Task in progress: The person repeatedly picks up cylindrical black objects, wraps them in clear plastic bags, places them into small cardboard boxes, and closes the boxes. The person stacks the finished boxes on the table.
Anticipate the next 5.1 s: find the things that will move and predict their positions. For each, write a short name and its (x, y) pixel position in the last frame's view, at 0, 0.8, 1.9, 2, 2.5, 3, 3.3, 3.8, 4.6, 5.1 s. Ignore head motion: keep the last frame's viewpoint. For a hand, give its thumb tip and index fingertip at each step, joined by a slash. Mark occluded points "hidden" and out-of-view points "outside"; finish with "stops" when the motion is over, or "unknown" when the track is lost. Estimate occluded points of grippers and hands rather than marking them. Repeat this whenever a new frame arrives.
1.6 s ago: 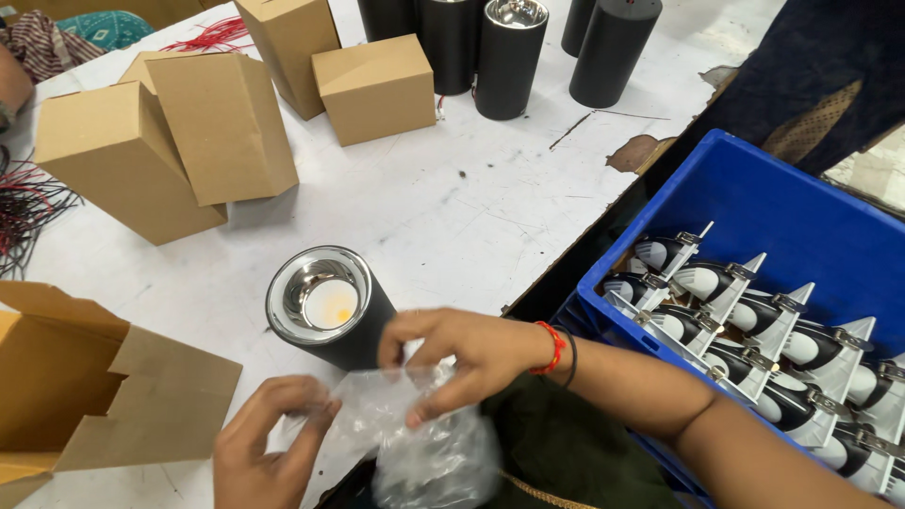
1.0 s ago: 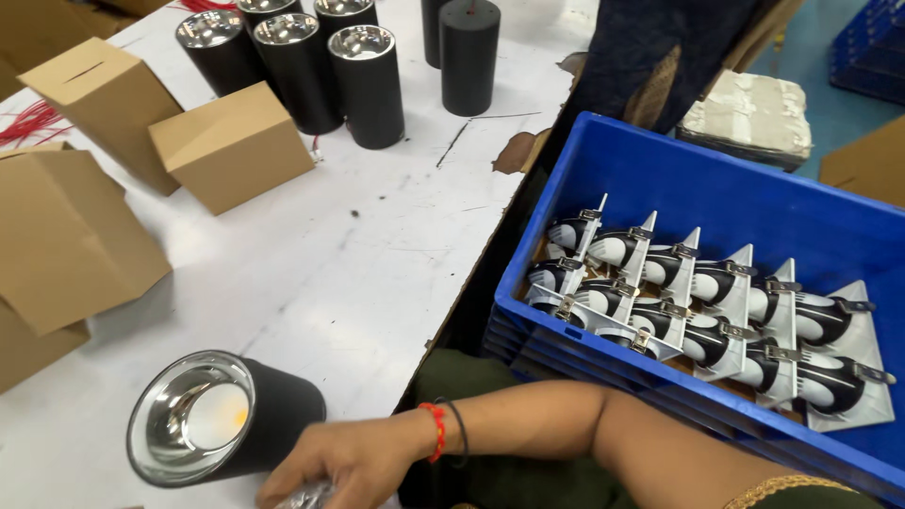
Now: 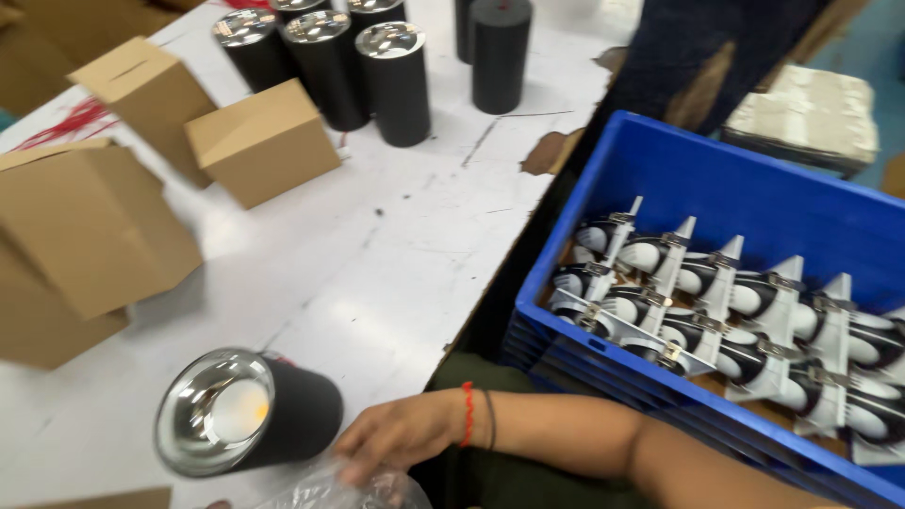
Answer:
black cylindrical light fixture: (247, 411) (247, 411) (159, 369) (168, 390) outside outside outside outside outside outside
clear plastic bag: (339, 491) (312, 386) (169, 353) (178, 368) outside outside outside outside outside outside
small cardboard box: (92, 500) (92, 500) (92, 500) (92, 500) (92, 500) outside outside outside outside outside
left hand: (267, 478)/(285, 463) (96, 462)/(119, 444) (238, 401)/(115, 418) (239, 428)/(117, 442) outside outside outside outside outside outside
right hand: (347, 464)/(350, 484) (240, 321)/(242, 328) (194, 363)/(197, 351) (201, 378)/(205, 363) outside outside outside outside outside outside

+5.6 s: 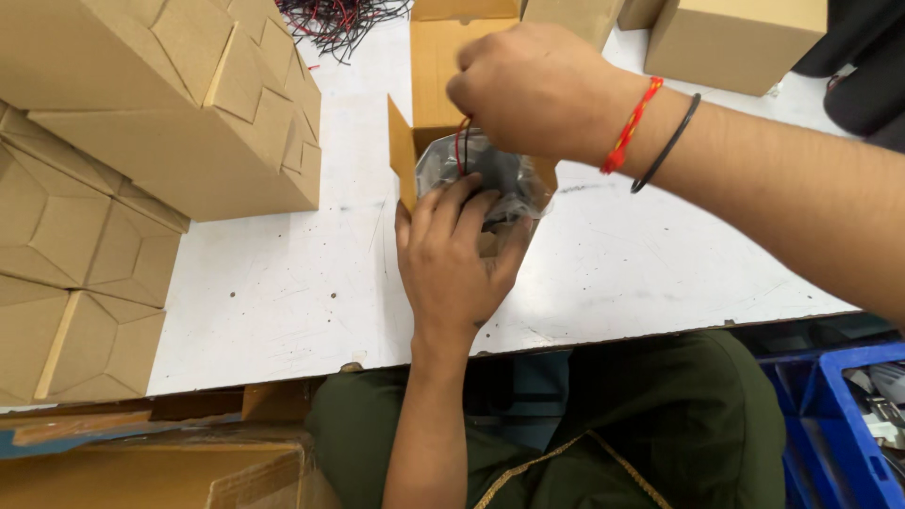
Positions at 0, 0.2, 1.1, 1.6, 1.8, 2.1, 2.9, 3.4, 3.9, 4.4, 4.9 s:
black cylindrical light fixture: (474, 173) (472, 171) (471, 163) (489, 184) (523, 207) (535, 228) hidden hidden hidden hidden hidden
clear plastic bag: (474, 173) (472, 171) (471, 166) (489, 187) (523, 210) (532, 228) hidden hidden hidden hidden hidden
small cardboard box: (481, 212) (477, 214) (472, 205) (493, 219) (525, 242) (546, 259) (584, 234) (576, 231) (561, 226) (557, 229) (549, 231)
left hand: (523, 220)/(492, 195) (523, 215)/(487, 194) (410, 204)/(374, 183) (421, 146)/(438, 129) (450, 160)/(473, 147) (484, 187)/(497, 167) (530, 226)/(535, 190) (543, 289)/(545, 236) (564, 314)/(525, 213) (567, 310)/(503, 220) (575, 309)/(502, 214)
right hand: (487, 109)/(483, 104) (505, 121)/(504, 113) (515, 126)/(496, 110) (528, 140)/(507, 119) (575, 244)/(569, 190) (565, 223)/(570, 216) (612, 210)/(602, 190) (627, 281)/(623, 264) (591, 316)/(586, 278) (585, 337)/(601, 271) (585, 332)/(589, 286)

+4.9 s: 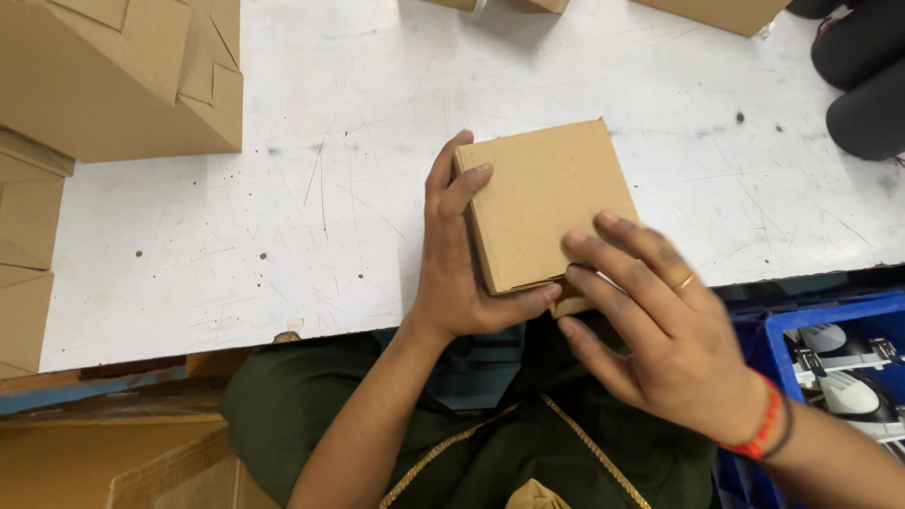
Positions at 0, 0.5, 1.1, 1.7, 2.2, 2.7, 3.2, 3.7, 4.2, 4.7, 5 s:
small cardboard box: (549, 209) (554, 219) (397, 285) (71, 151) (129, 133) stops
small cardboard box: (544, 4) (544, 4) (544, 4) (544, 4) (544, 4) outside (661, 138) (691, 132) (756, 156) (625, 193) (682, 182)
left hand: (560, 292)/(486, 177) (554, 302)/(491, 180) (496, 269)/(389, 179) (115, 144)/(36, 179) (564, 49)/outside outside (544, 223)/(541, 125) (609, 169)/(550, 101) (637, 217)/(616, 63) (493, 13)/outside (428, 139)/(424, 128)
right hand: (570, 321)/(582, 271) (557, 317)/(576, 290) (523, 257)/(549, 194) (544, 244)/(539, 207) (659, 156)/(664, 153) (653, 158)/(656, 165) (640, 201)/(666, 147) (596, 260)/(622, 214) (626, 252)/(683, 212) (623, 290)/(648, 292) (647, 290)/(666, 252)

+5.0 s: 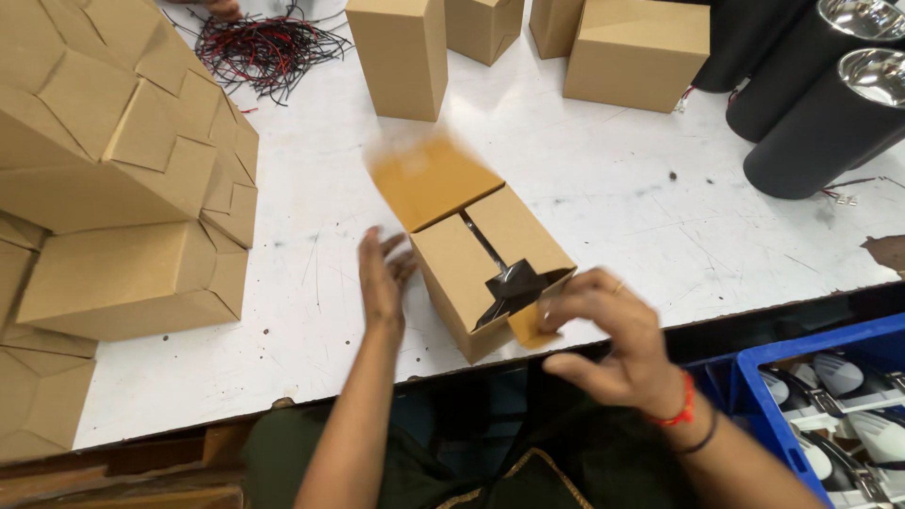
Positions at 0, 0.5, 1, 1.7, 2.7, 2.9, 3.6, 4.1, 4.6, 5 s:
small cardboard box: (488, 269) (472, 277) (371, 237) (312, 213) stops
black cylindrical light fixture: (823, 124) (823, 124) (776, 164) (698, 230) (597, 284) (597, 284) (597, 284) (597, 284) (587, 224) (529, 209)
clear plastic bag: hidden hidden (768, 158) (583, 293) (499, 453) (614, 447) (550, 448) (596, 221) (591, 220) (530, 207)
left hand: (380, 235)/(383, 223) (512, 322)/(407, 248) (410, 295)/(305, 243) (528, 308)/(492, 267) (442, 329)/(479, 346) (427, 331)/(455, 341) (490, 309)/(516, 324) (528, 240)/(527, 236) (588, 269)/(533, 187) (552, 251)/(499, 198)
right hand: (541, 341)/(546, 309) (503, 265)/(498, 253) (883, 108)/outside (690, 263)/(693, 264) (558, 431)/(524, 377) (636, 388)/(599, 314) (654, 378)/(612, 344) (628, 236)/(626, 228) (577, 276)/(595, 208) (567, 208)/(558, 198)

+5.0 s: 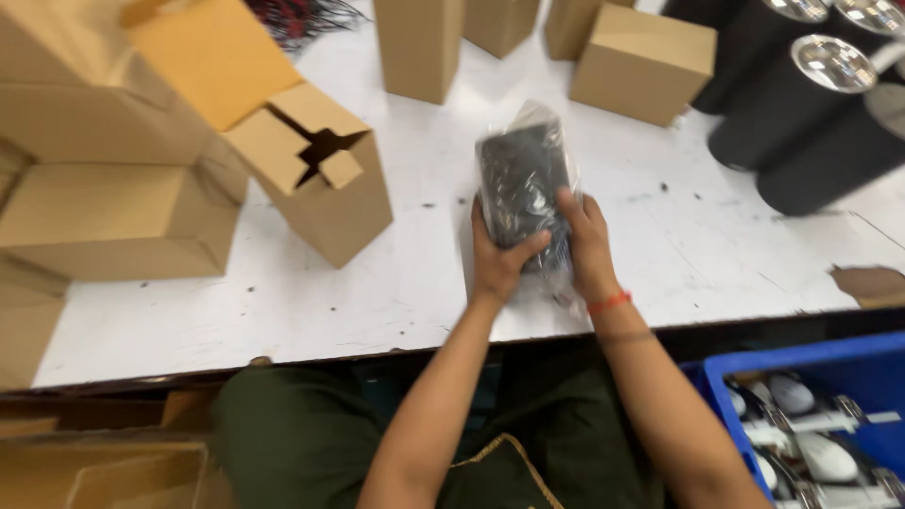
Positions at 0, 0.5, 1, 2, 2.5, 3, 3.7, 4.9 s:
small cardboard box: (311, 167) (292, 158) (392, 193) (486, 240) (487, 228) (516, 238) (506, 230) (525, 236)
black cylindrical light fixture: (526, 187) (593, 204) (593, 239) (593, 140) (525, 129) (545, 152) (567, 178) (504, 194)
clear plastic bag: (527, 191) (602, 188) (598, 227) (571, 149) (519, 136) (540, 155) (564, 176) (515, 198)
left hand: (544, 232)/(498, 181) (377, 154)/(363, 137) (389, 195)/(400, 115) (480, 216)/(466, 144) (430, 165)/(415, 119) (460, 207)/(451, 128) (479, 229)/(449, 153) (491, 219)/(476, 162)
right hand: (563, 195)/(555, 186) (657, 249)/(606, 198) (671, 279)/(616, 221) (618, 183)/(660, 18) (568, 155)/(588, 41) unknown

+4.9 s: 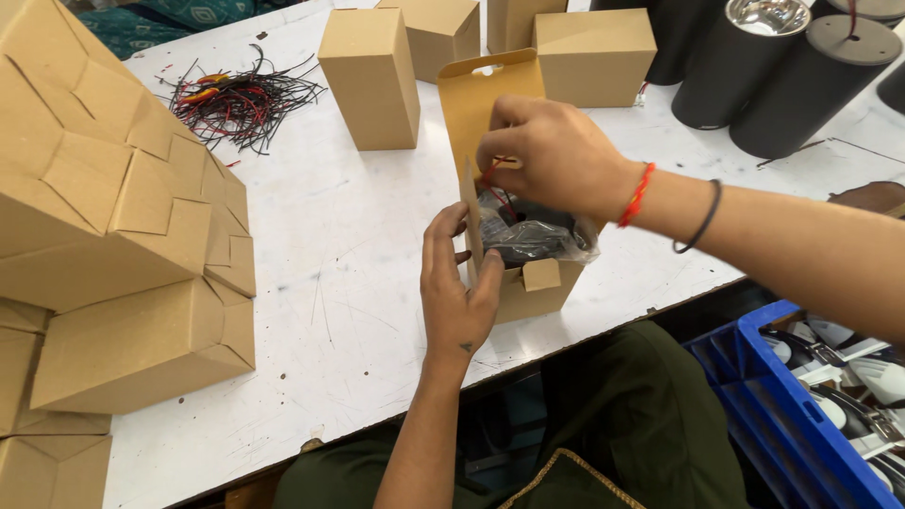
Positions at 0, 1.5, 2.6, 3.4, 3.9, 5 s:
small cardboard box: (526, 262) (516, 261) (515, 256) (507, 256) (499, 248) (505, 257)
left hand: (491, 253)/(463, 203) (477, 246)/(433, 202) (473, 257)/(449, 208) (466, 248)/(430, 207) (477, 264)/(471, 227) (482, 232)/(452, 193)
right hand: (489, 187)/(489, 172) (488, 187)/(488, 188) (482, 194)/(472, 179) (463, 215)/(473, 178) (607, 157)/(581, 138) (534, 236)/(554, 147)

